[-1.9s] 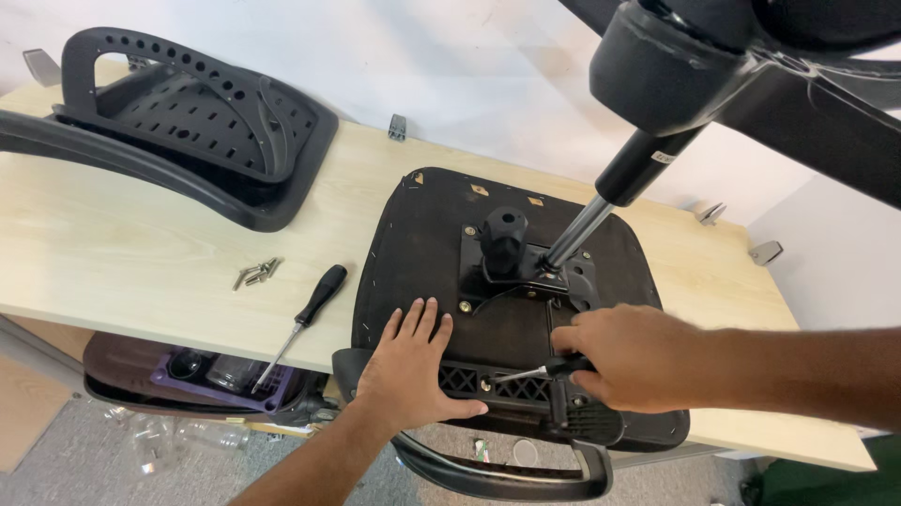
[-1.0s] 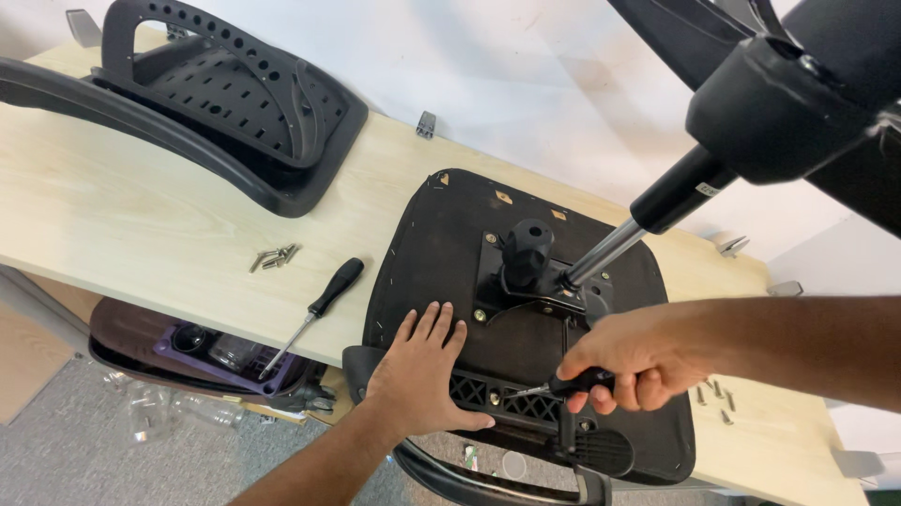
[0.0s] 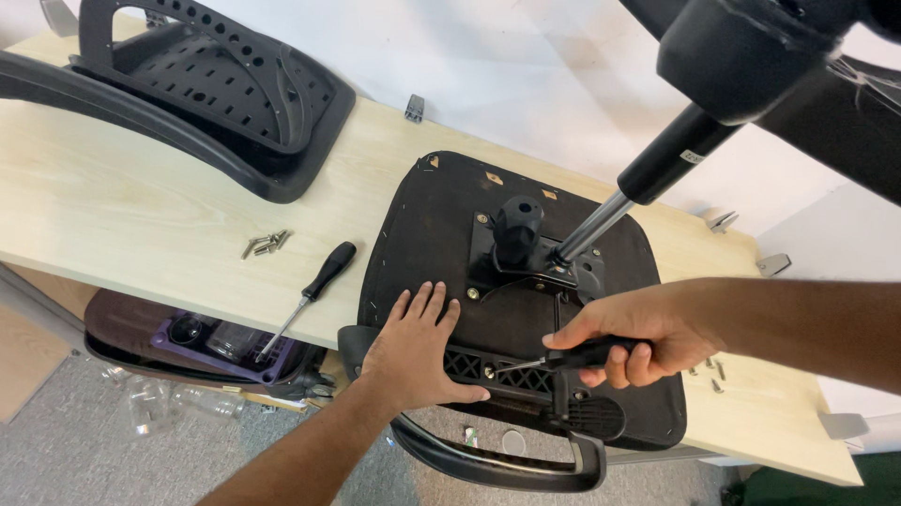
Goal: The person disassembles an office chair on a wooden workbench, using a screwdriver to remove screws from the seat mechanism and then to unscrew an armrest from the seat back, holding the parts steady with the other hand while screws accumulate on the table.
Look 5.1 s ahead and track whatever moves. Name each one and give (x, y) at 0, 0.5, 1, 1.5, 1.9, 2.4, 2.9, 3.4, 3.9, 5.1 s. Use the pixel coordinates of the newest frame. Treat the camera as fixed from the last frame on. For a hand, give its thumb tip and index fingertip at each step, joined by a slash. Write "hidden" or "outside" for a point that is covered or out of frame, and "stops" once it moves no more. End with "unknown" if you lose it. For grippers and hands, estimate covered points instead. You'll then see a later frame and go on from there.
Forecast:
black-handled screwdriver: (560, 360) (533, 356) (548, 343) (556, 362) (544, 345) (549, 343) (549, 357) (542, 346) (556, 351) (553, 344)
right hand: (554, 343)/(582, 360) (542, 343)/(585, 355) (577, 354)/(582, 349) (560, 349)/(570, 384) (559, 353)/(565, 342) (562, 355)/(572, 342) (547, 348)/(563, 364) (553, 354)/(577, 361) (574, 371)/(585, 355) (567, 357)/(590, 347)

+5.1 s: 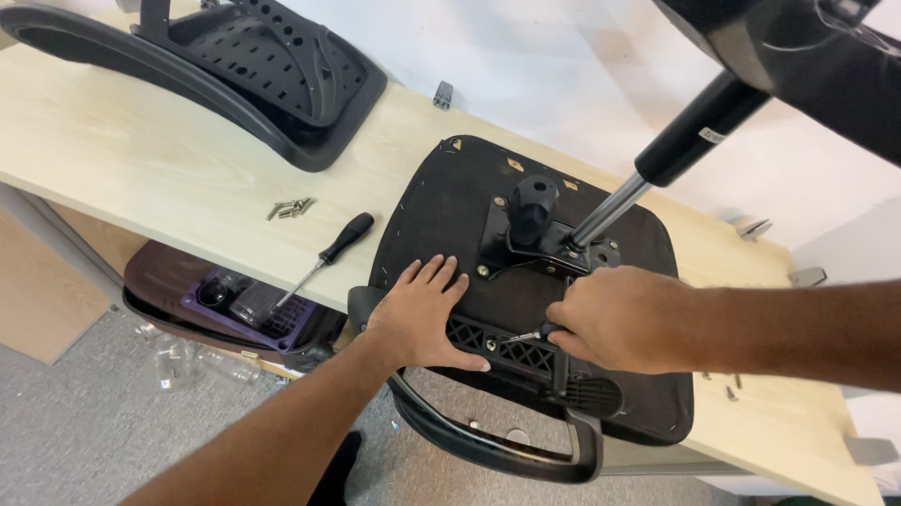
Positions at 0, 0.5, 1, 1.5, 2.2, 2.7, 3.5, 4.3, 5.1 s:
black-handled screwdriver: (546, 332) (565, 325) (560, 337) (558, 323) (559, 314) (556, 295) (555, 308) (548, 303) (563, 313)
left hand: (482, 371)/(458, 276) (484, 366)/(460, 273) (482, 367)/(458, 273) (488, 366)/(459, 272) (490, 364)/(462, 271) (489, 362)/(461, 270) (492, 364)/(463, 269) (490, 357)/(460, 265) (492, 355)/(463, 264)
right hand: (557, 345)/(584, 338) (576, 344)/(591, 333) (574, 328)/(574, 343) (572, 326)/(593, 333) (587, 330)/(581, 309) (586, 309)/(558, 282) (569, 319)/(576, 303) (563, 316)/(562, 300) (574, 320)/(586, 313)

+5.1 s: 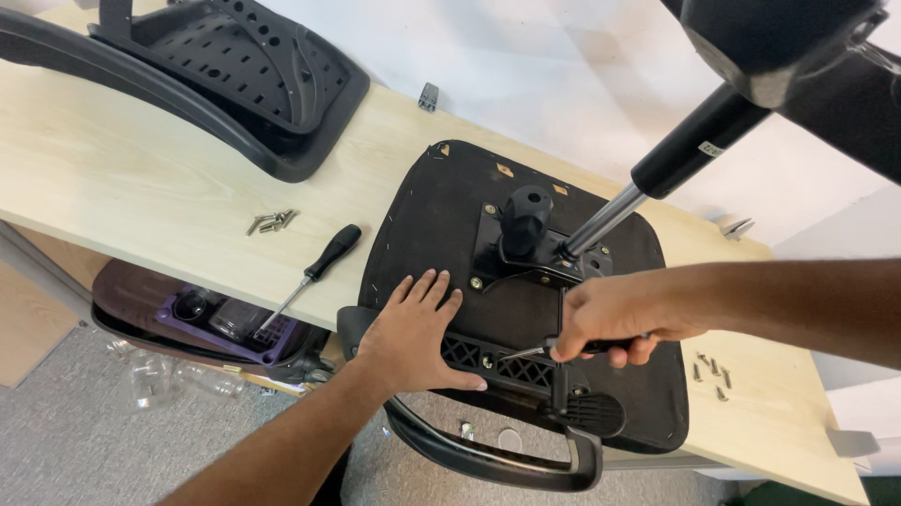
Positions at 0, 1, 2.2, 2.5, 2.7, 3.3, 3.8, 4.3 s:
black-handled screwdriver: (555, 347) (567, 348) (578, 341) (560, 331) (553, 333) (538, 340) (562, 359) (558, 347)
right hand: (566, 355)/(577, 347) (563, 348)/(589, 358) (599, 364)/(605, 347) (575, 353)/(556, 333) (568, 356)/(555, 333) (556, 354)/(573, 342) (569, 348)/(562, 380) (574, 360)/(580, 351)

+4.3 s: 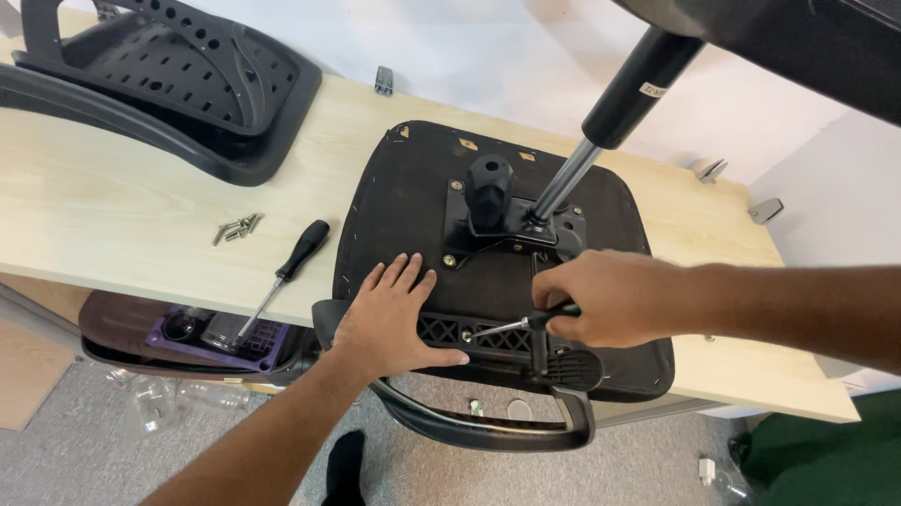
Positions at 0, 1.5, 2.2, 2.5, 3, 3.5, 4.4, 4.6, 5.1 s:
black-handled screwdriver: (538, 320) (622, 330) (587, 337) (603, 336) (626, 333) (612, 314) (658, 300) (617, 324) (566, 328)
black office chair seat with wheeled base: (521, 231) (521, 231) (526, 202) (526, 198) (525, 195) (529, 197) (507, 204) (509, 211) (513, 267)
left hand: (465, 366)/(425, 272) (465, 343)/(432, 270) (481, 347)/(456, 300) (483, 356)/(462, 284) (487, 345)/(462, 282) (456, 288)/(432, 272) (389, 260)/(343, 269) (396, 265)/(344, 267) (426, 250)/(393, 209)
right hand: (554, 331)/(560, 321) (608, 344)/(614, 334) (554, 372)/(564, 329) (570, 330)/(571, 348) (582, 336)/(588, 327) (580, 320)/(576, 315) (625, 303)/(628, 302) (583, 321)/(584, 336) (544, 318)/(582, 315)

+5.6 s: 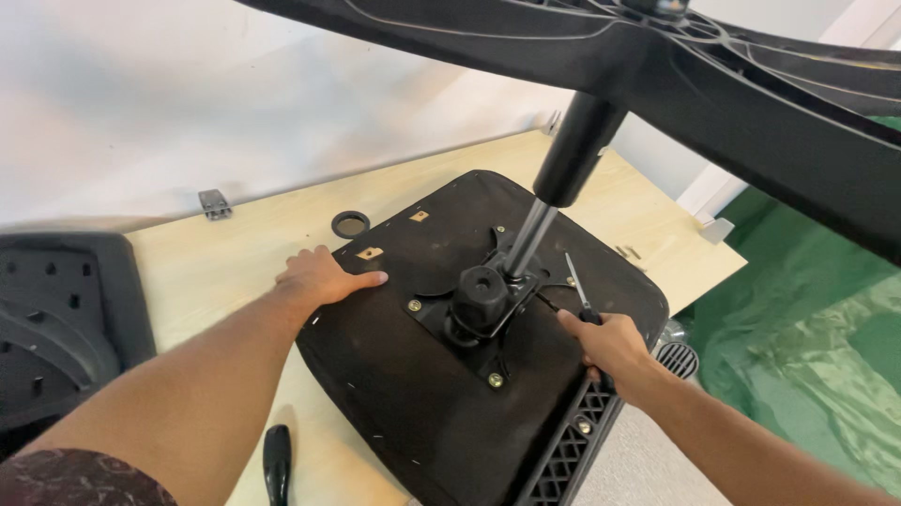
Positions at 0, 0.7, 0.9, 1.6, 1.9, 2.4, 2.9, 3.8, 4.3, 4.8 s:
black-handled screwdriver: (588, 315) (627, 276) (634, 244) (645, 225) (664, 209) (638, 162) (565, 136) (487, 86) (473, 62) (477, 84)
black office chair seat with wheeled base: (507, 287) (522, 270) (527, 246) (531, 228) (541, 192) (542, 100) (496, 80) (473, 59) (470, 68) (471, 67)
left hand: (383, 283)/(322, 269) (389, 279)/(376, 304) (389, 266)/(382, 306) (362, 230)/(359, 253) (353, 150)/(347, 173) outside outside outside outside outside
right hand: (562, 317)/(575, 344) (591, 283)/(613, 309) (594, 258)/(617, 284) (605, 243)/(624, 270) (613, 216)/(630, 248) (598, 153)/(601, 188) (535, 145)/(531, 160) (467, 98)/(453, 115) (458, 90)/(441, 112) (460, 96)/(445, 110)

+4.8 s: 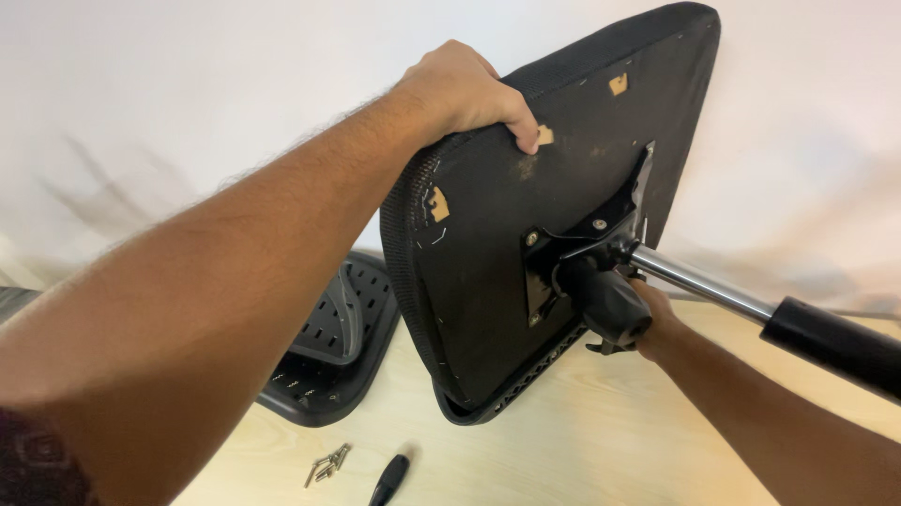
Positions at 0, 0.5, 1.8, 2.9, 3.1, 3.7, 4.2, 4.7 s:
black-handled screwdriver: (641, 267) (659, 307) (657, 290) (650, 353) (637, 362) (623, 380) (585, 230) (532, 279)
black office chair seat with wheeled base: (602, 256) (609, 252) (614, 257) (590, 257) (586, 254) (571, 255) (533, 250) (533, 259)
left hand: (518, 151)/(495, 114) (521, 152)/(491, 105) (524, 158)/(498, 98) (515, 162)/(489, 103) (517, 163)/(487, 108) (509, 172)/(476, 122) (512, 161)/(471, 126) (422, 205)/(396, 198)
right hand: (617, 278)/(601, 289) (633, 307)/(630, 324) (622, 289)/(626, 298) (656, 290)/(639, 330) (659, 298)/(634, 338) (602, 336)/(588, 375) (539, 197)/(553, 224) (490, 246)/(504, 270)

